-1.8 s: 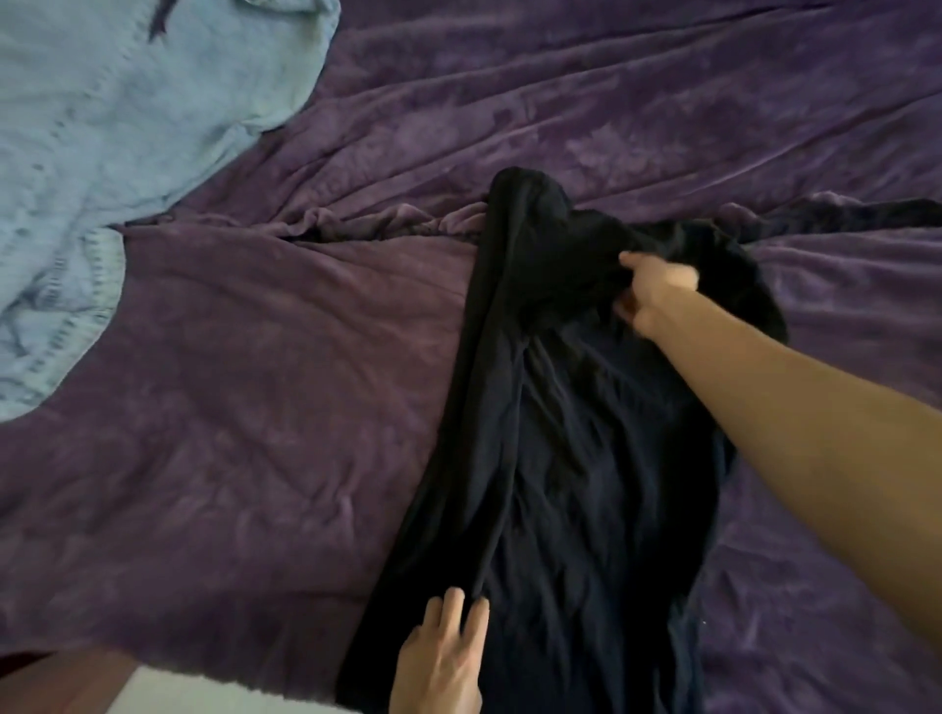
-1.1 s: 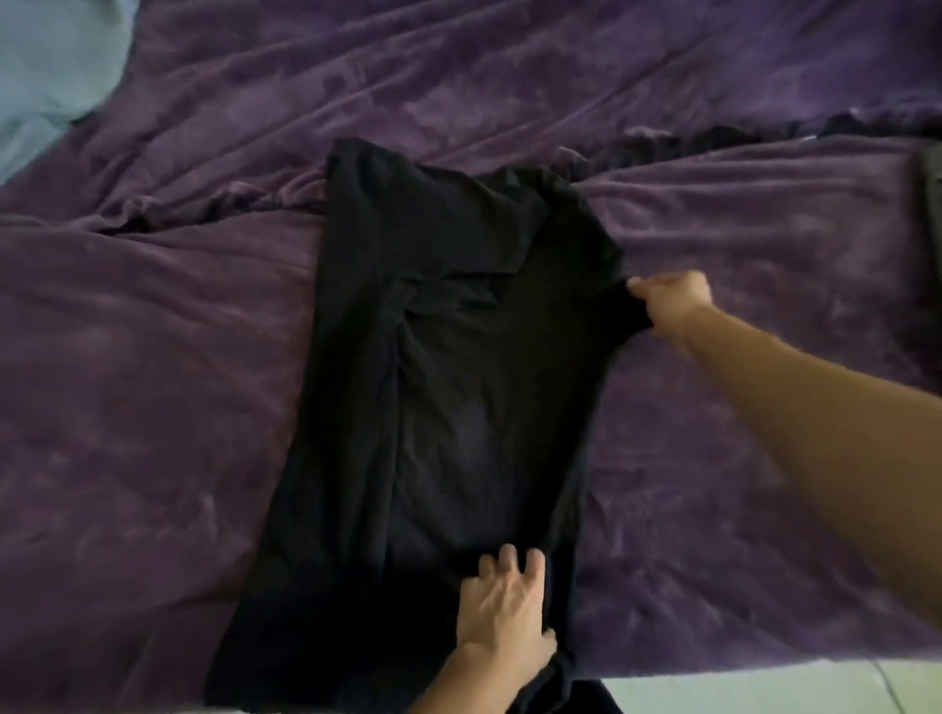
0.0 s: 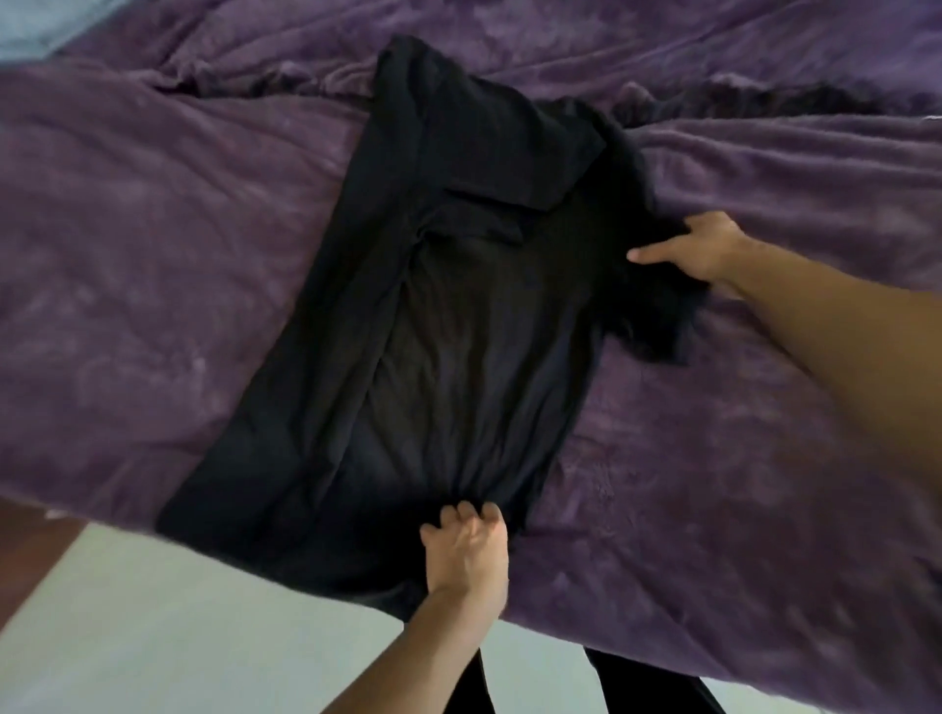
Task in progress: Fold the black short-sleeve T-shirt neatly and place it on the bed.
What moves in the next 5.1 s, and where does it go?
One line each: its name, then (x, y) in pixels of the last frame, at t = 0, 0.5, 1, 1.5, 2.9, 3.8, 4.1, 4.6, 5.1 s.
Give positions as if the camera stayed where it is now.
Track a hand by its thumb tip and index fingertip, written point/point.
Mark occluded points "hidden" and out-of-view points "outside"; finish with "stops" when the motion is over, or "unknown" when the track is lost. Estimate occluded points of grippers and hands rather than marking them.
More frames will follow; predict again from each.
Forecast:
black short-sleeve T-shirt: (434, 339) (442, 340) (378, 327) (378, 321) (333, 368) (434, 253) (427, 249) (429, 234) (466, 140)
left hand: (480, 553)/(482, 510) (469, 598)/(473, 567) (314, 533)/(312, 506) (347, 486)/(333, 458) (167, 519)/(202, 509) (388, 287)/(403, 244) (376, 309)/(386, 254) (296, 333)/(343, 307) (406, 21)/(404, 11)
right hand: (624, 254)/(659, 232) (682, 305)/(692, 301) (531, 47)/(550, 41) (450, 182)/(464, 125) (335, 638)/(323, 560) (427, 322)/(446, 276) (421, 338)/(456, 289) (441, 418)/(425, 366) (575, 84)/(586, 80)

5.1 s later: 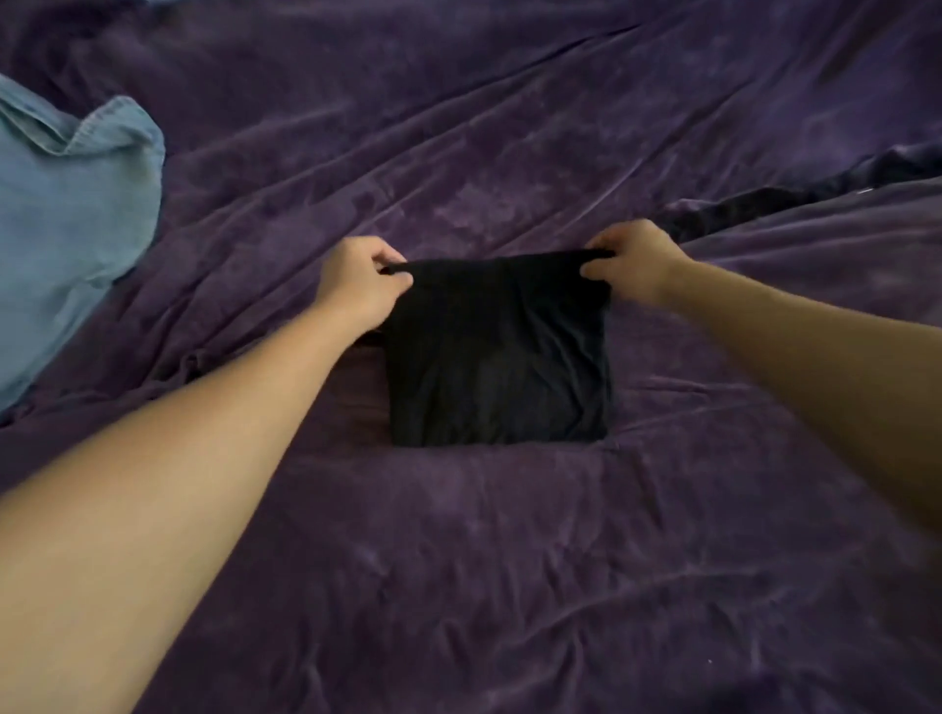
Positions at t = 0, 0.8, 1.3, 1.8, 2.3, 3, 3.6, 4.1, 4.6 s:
black short-sleeve T-shirt: (499, 350) (529, 402) (525, 594) (524, 600) (519, 624) (517, 591) (557, 651) outside hidden
left hand: (408, 277)/(403, 268) (423, 364)/(428, 335) (403, 667)/(391, 664) outside/(424, 692) (430, 509)/(411, 510) (405, 486)/(401, 490) (455, 586)/(418, 589) outside outside
right hand: (580, 271)/(582, 260) (628, 400)/(621, 371) (649, 711)/(634, 674) (593, 635)/(624, 627) (416, 624)/(432, 649) (465, 708)/outside (626, 614)/(629, 617) outside outside

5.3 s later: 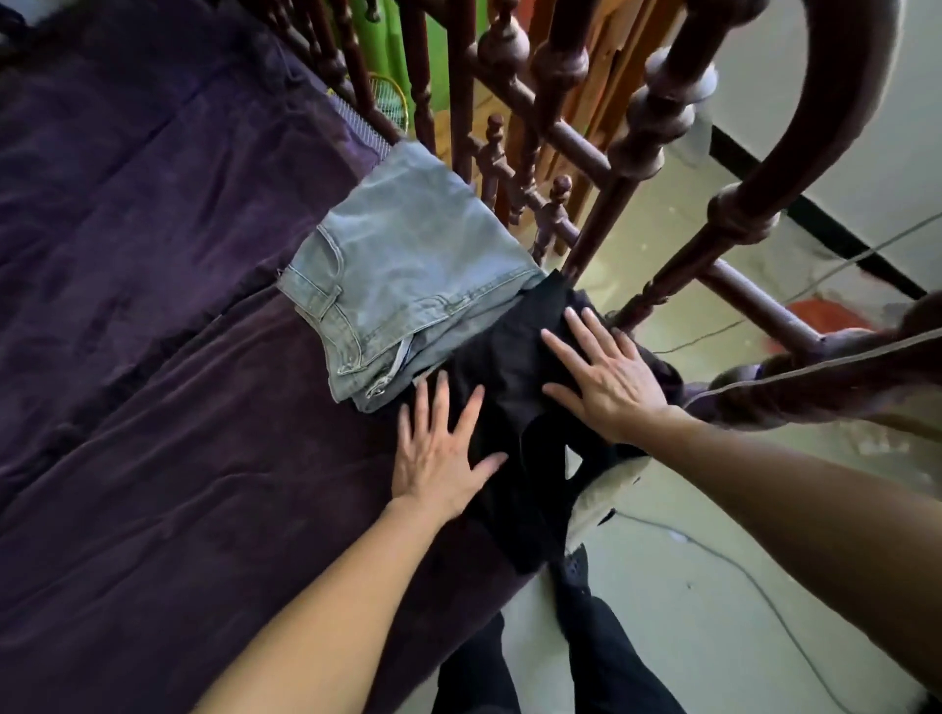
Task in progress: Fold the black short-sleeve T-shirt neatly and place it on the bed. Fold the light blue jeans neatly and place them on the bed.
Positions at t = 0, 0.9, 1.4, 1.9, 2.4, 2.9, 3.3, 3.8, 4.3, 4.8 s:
black short-sleeve T-shirt: (530, 412) (534, 387) stops
left hand: (501, 452)/(475, 381) outside outside unknown
right hand: (548, 384)/(548, 330) outside outside outside outside outside outside unknown

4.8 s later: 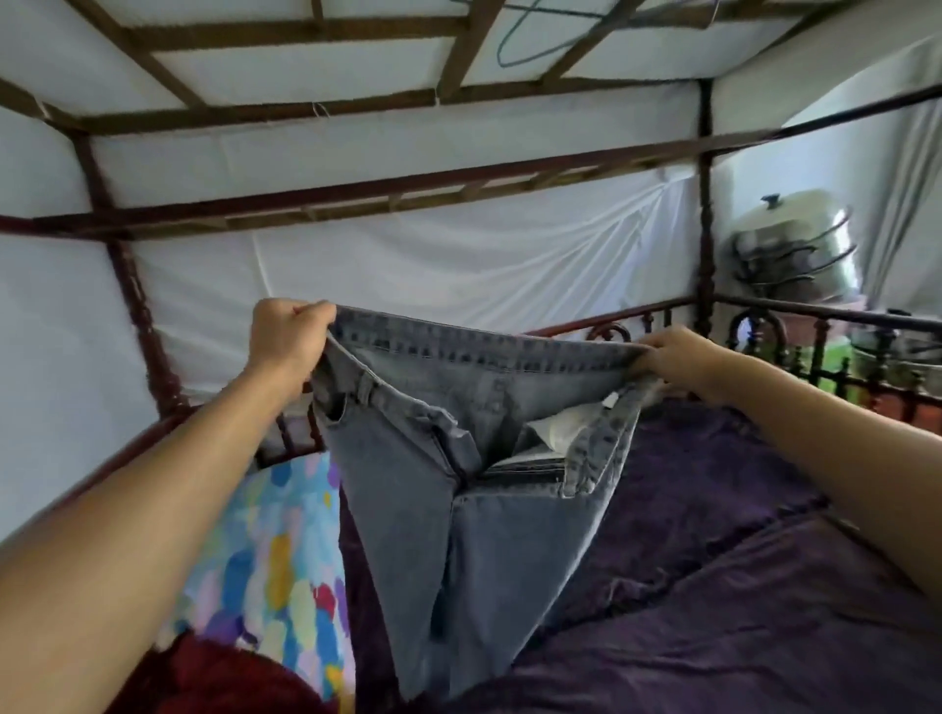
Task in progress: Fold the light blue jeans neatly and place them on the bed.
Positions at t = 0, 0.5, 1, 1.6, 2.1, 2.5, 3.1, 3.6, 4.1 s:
light blue jeans: (471, 501) (450, 468) (470, 466) (443, 419) (705, 593) (819, 678) outside outside outside
left hand: (329, 313)/(313, 333) (286, 306)/(291, 287) (331, 274)/(332, 272) (372, 172)/(348, 164) (696, 415)/(690, 408) (834, 491)/(826, 489) (702, 631)/(700, 631) outside outside
right hand: (637, 371)/(625, 377) (568, 333)/(538, 303) (543, 261)/(583, 291) (557, 226)/(555, 250) (881, 501)/(894, 515) outside (887, 633)/(875, 620) outside outside

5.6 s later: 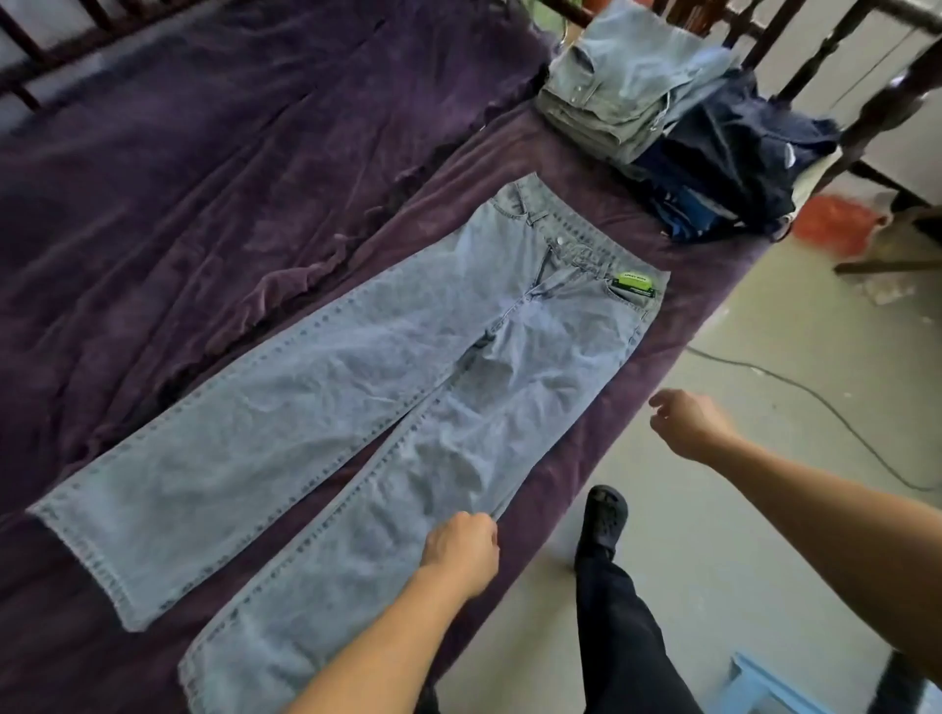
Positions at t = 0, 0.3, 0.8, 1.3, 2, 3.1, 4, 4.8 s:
light blue jeans: (390, 420) (434, 394) (452, 386) (415, 347) (397, 338) (300, 407) (286, 391) (418, 327)
left hand: (487, 538)/(485, 545) (532, 483)/(502, 452) (511, 485)/(503, 472) (370, 369)/(369, 362) (396, 498)/(367, 478) (64, 532)/(33, 561) (104, 471)/(96, 478) (349, 401)/(317, 384)
right hand: (660, 420)/(649, 409) (627, 315)/(637, 323) (641, 305)/(654, 306) (563, 189)/(561, 195) (467, 313)/(457, 309) (245, 443)/(226, 405) (256, 428)/(250, 389) (460, 375)/(450, 343)

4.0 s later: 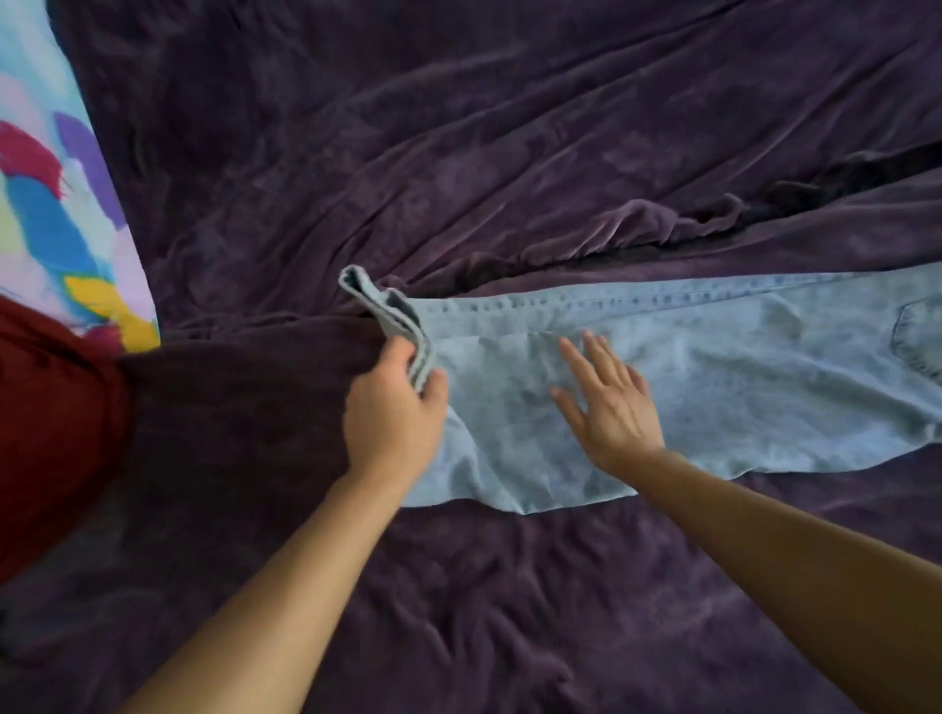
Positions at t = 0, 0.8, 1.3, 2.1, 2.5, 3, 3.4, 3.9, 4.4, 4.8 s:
light blue jeans: (648, 386) (791, 380) (805, 373) (853, 373) (736, 386) (703, 382) (694, 385) (606, 388) (593, 399) (590, 396)
left hand: (431, 362)/(420, 364) (642, 411)/(612, 367) outside (766, 399)/(743, 379) (735, 402)/(720, 384) (782, 404)/(753, 370) (559, 371)/(580, 372) (467, 397)/(472, 417) (513, 391)/(472, 367) (513, 325)/(493, 303)
right hand: (553, 389)/(564, 340) (804, 470)/(805, 419) outside outside (875, 369)/(853, 360) (872, 349)/(861, 340) (745, 319)/(755, 277) (589, 415)/(558, 401) (621, 442)/(630, 383) (622, 385)/(650, 333)

